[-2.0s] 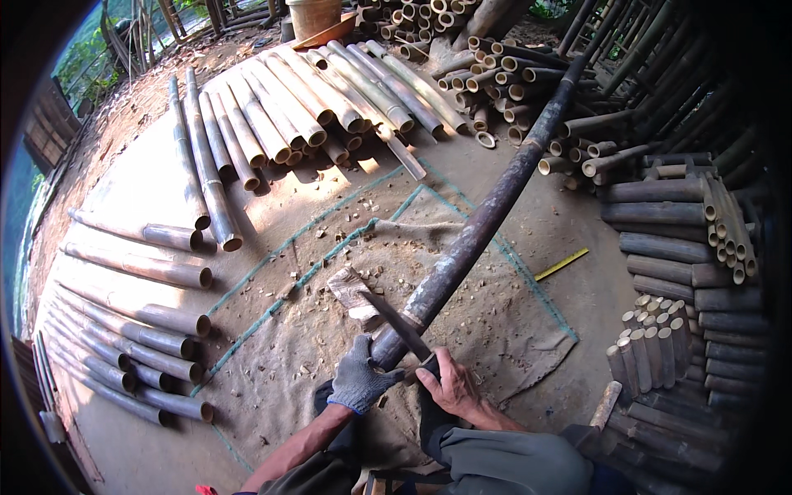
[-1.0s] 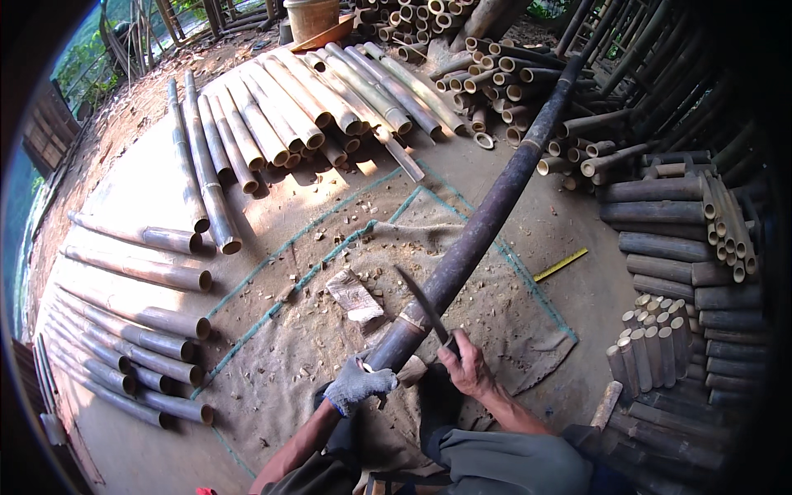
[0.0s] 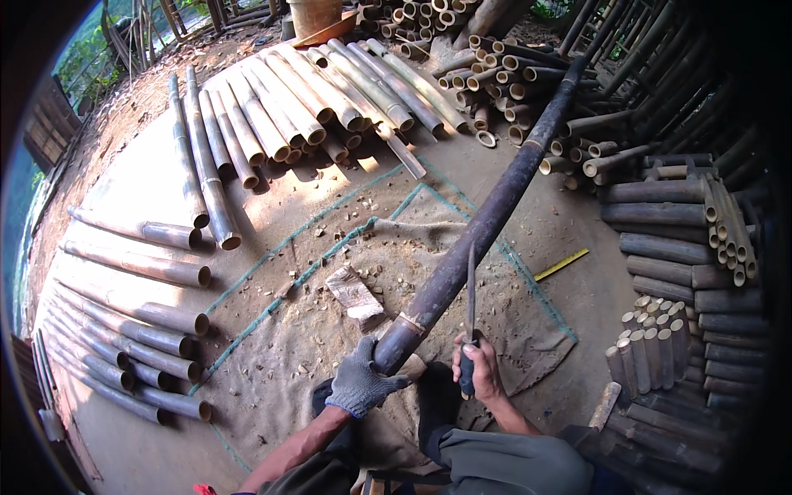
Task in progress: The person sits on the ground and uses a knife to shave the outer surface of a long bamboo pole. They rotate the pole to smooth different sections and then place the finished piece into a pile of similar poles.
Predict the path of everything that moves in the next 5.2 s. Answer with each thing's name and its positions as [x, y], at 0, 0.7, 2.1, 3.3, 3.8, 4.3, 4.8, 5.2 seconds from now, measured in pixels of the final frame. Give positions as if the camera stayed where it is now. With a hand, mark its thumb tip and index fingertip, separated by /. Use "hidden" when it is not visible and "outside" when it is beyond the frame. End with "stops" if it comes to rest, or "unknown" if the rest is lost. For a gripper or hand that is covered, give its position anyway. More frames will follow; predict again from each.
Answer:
large knife: [471, 316] [394, 364] [400, 361] [411, 352] [422, 330] [447, 313] [423, 319] [406, 336]
left hand: [408, 377]/[379, 347] [407, 376]/[399, 357] [417, 372]/[411, 363] [420, 378]/[400, 343] [416, 373]/[389, 346] [407, 367]/[396, 349] [390, 362]/[390, 352] [380, 359]/[384, 357]
right hand: [464, 343]/[455, 342] [424, 367]/[441, 360] [429, 365]/[446, 356] [436, 362]/[452, 356] [437, 357]/[452, 353] [442, 348]/[457, 346] [426, 355]/[441, 350] [430, 347]/[446, 344]

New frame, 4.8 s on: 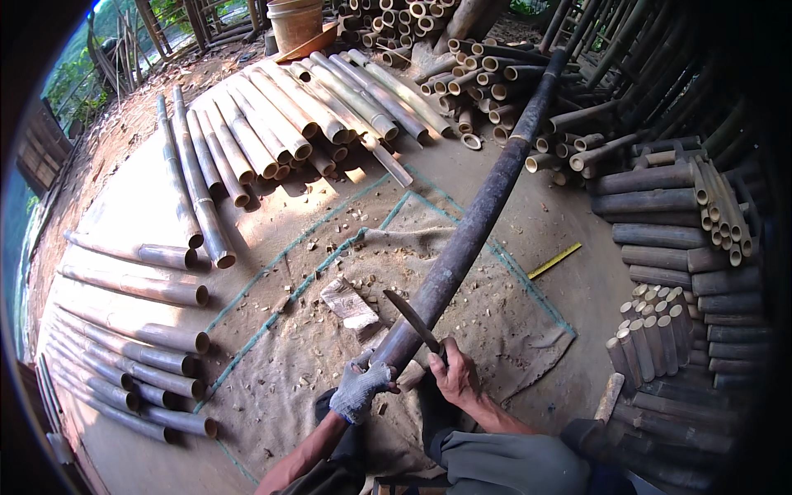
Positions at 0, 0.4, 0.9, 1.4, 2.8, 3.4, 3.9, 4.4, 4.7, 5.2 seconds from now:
dark bamboo pole: [480, 219] [478, 217] [474, 220] [457, 224] [261, 247] [190, 297] [180, 192] stops
large knife: [418, 325] [402, 343] [393, 351] [501, 294] [469, 318] [469, 318] [469, 318] [469, 318] hidden hidden
left hand: [388, 369]/[388, 359] [378, 367]/[382, 364] [364, 360]/[386, 367] [325, 392]/[333, 380] outside [311, 473]/[292, 466] [228, 281]/[201, 288] [265, 395]/[236, 393] stops
right hand: [423, 360]/[438, 354] [426, 352]/[443, 348] [422, 355]/[438, 349] [483, 321]/[496, 325] [243, 365]/[241, 341] [204, 310]/[209, 300] [322, 367]/[320, 362] [311, 383]/[311, 376] [248, 353]/[245, 337] [206, 312]/[200, 286]

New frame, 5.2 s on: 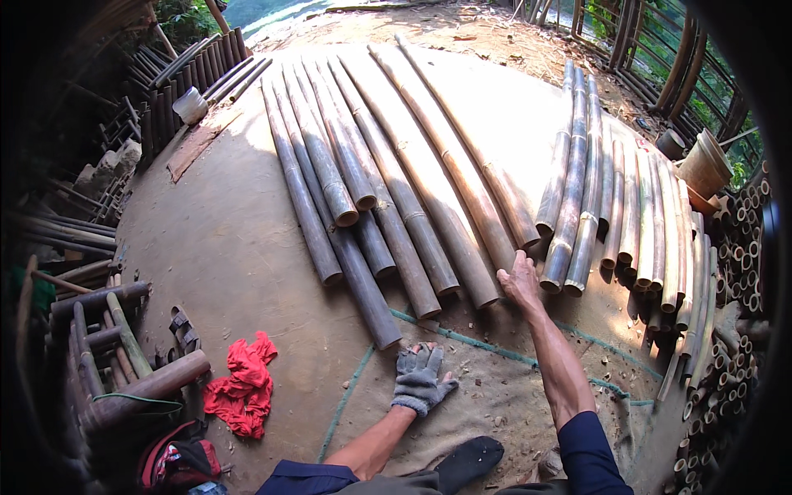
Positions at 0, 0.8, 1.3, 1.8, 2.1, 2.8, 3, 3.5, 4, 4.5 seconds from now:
grey-brown bamboo pole: [423, 179] [423, 179] [418, 179] [441, 170] stops
grey bamboo pole: [396, 177] [396, 177] [396, 177] [396, 175] [413, 171] [417, 165] stops
grey-brown bamboo pole: [380, 193] [380, 193] [380, 193] [380, 193] [397, 183] stops
blue-grey bamboo pole: [368, 233] [368, 233] [368, 233] [368, 233] [368, 233] [368, 233] [368, 233] [356, 179] [356, 170] [352, 162]
left hand: [451, 377]/[437, 348] [453, 378]/[440, 348] [452, 378]/[439, 348] [455, 377]/[439, 346] [453, 377]/[440, 346] [402, 302]/[351, 293] [398, 298]/[350, 293] [402, 300]/[355, 294] [398, 299]/[350, 293] [392, 298]/[345, 291]
right hand: [499, 273]/[518, 253] [488, 274]/[506, 266] [465, 302]/[479, 262] [425, 307]/[440, 265] [457, 293]/[468, 252] [430, 309]/[438, 295] [394, 280]/[407, 268] [412, 261]/[403, 275] [385, 264]/[412, 248] [438, 297]/[458, 271]

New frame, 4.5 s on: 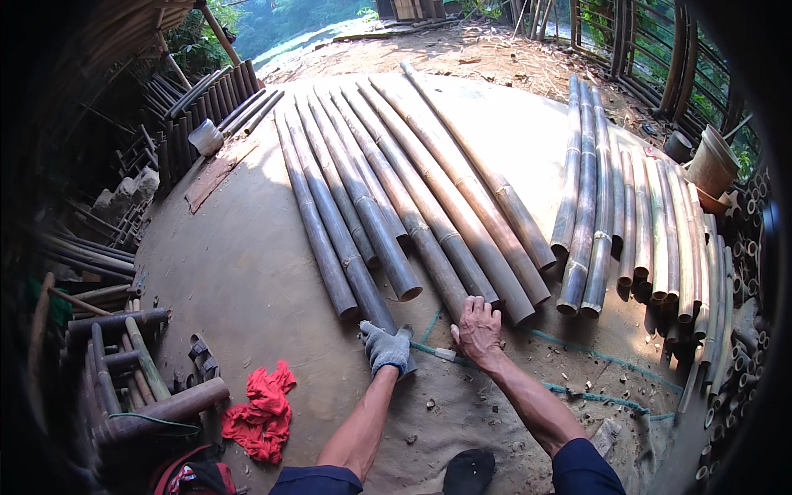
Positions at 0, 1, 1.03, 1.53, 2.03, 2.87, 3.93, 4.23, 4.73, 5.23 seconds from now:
brown bamboo pole: [485, 167] [485, 167] [485, 167] [485, 167] [486, 166] [537, 324] [517, 343] [515, 353] [505, 362] [505, 366]
tan bamboo pole: [468, 188] [475, 193] [477, 192] [484, 189] [569, 265] stops
wooden block: [604, 439] [604, 439] [604, 439] [604, 439] [604, 439] [604, 439] [596, 447] [583, 494] [603, 484] [603, 484]
left hand: [407, 329]/[361, 324] [402, 329]/[358, 323] [403, 328]/[358, 323] [401, 327]/[357, 320] [397, 323]/[354, 313] [553, 351]/[546, 349] [543, 435]/[564, 409] [543, 435]/[572, 414] [532, 444]/[564, 424] [532, 447]/[555, 428]
right hand: [453, 327]/[472, 300] [507, 302]/[528, 286] [512, 297]/[534, 282] [525, 279]/[538, 272] [527, 248]/[543, 234] outside [525, 494]/[556, 490] outside outside outside

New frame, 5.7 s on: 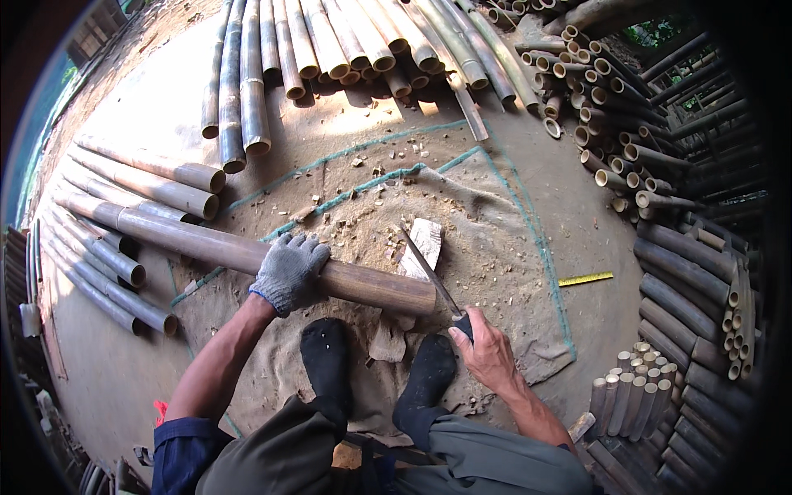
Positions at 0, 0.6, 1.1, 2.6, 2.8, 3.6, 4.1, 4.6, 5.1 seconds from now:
large knife: [437, 285] [434, 306] [443, 281] [425, 267] [423, 276] [427, 283] [439, 265] [437, 324] [393, 378]
left hand: [322, 289]/[321, 258] [322, 283]/[321, 259] [323, 281]/[322, 257] [318, 284]/[319, 258] [326, 279]/[324, 256] [324, 268]/[323, 249] [324, 276]/[324, 250] [316, 292]/[318, 249] [340, 295]/[343, 263]
right hand: [452, 332]/[466, 309] [444, 320]/[460, 308] [460, 313]/[474, 305] [447, 322]/[466, 310] [450, 317]/[466, 307] [452, 317]/[468, 307] [455, 317]/[475, 308] [430, 346]/[450, 321] [359, 439]/[378, 392]

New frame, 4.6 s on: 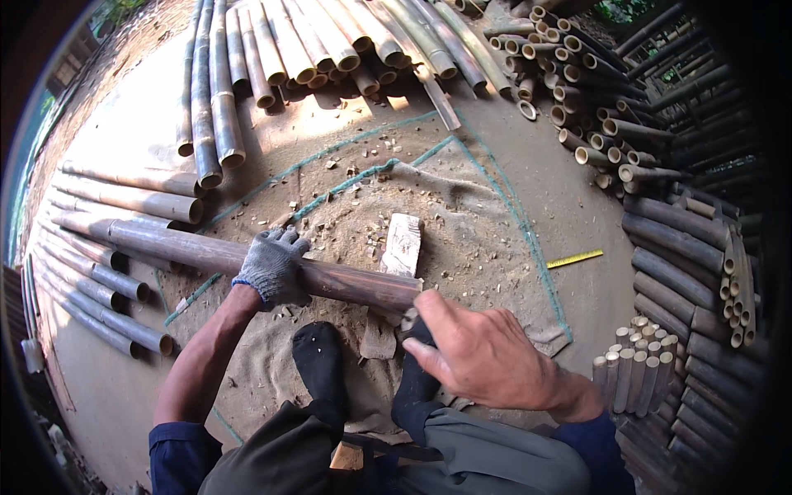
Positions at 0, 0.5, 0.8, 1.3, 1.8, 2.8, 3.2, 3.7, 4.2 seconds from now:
large knife: [413, 322] [350, 386] [293, 437] [410, 285] [417, 277] [411, 267] [406, 272] [434, 284] [410, 272]
left hand: [304, 297]/[302, 254] [327, 298]/[327, 266] [297, 295]/[297, 262] [303, 297]/[302, 269] [306, 292]/[305, 264] [306, 286]/[299, 265] [303, 282]/[299, 262] [307, 276]/[304, 252] [308, 287]/[300, 256]
right hand: [414, 343]/[432, 316] [341, 442]/[353, 394] [408, 433]/[414, 389] [435, 328]/[448, 299] [442, 315]/[456, 306] [431, 317]/[451, 305] [427, 321]/[446, 304] [449, 313]/[464, 301] [443, 311]/[457, 297]

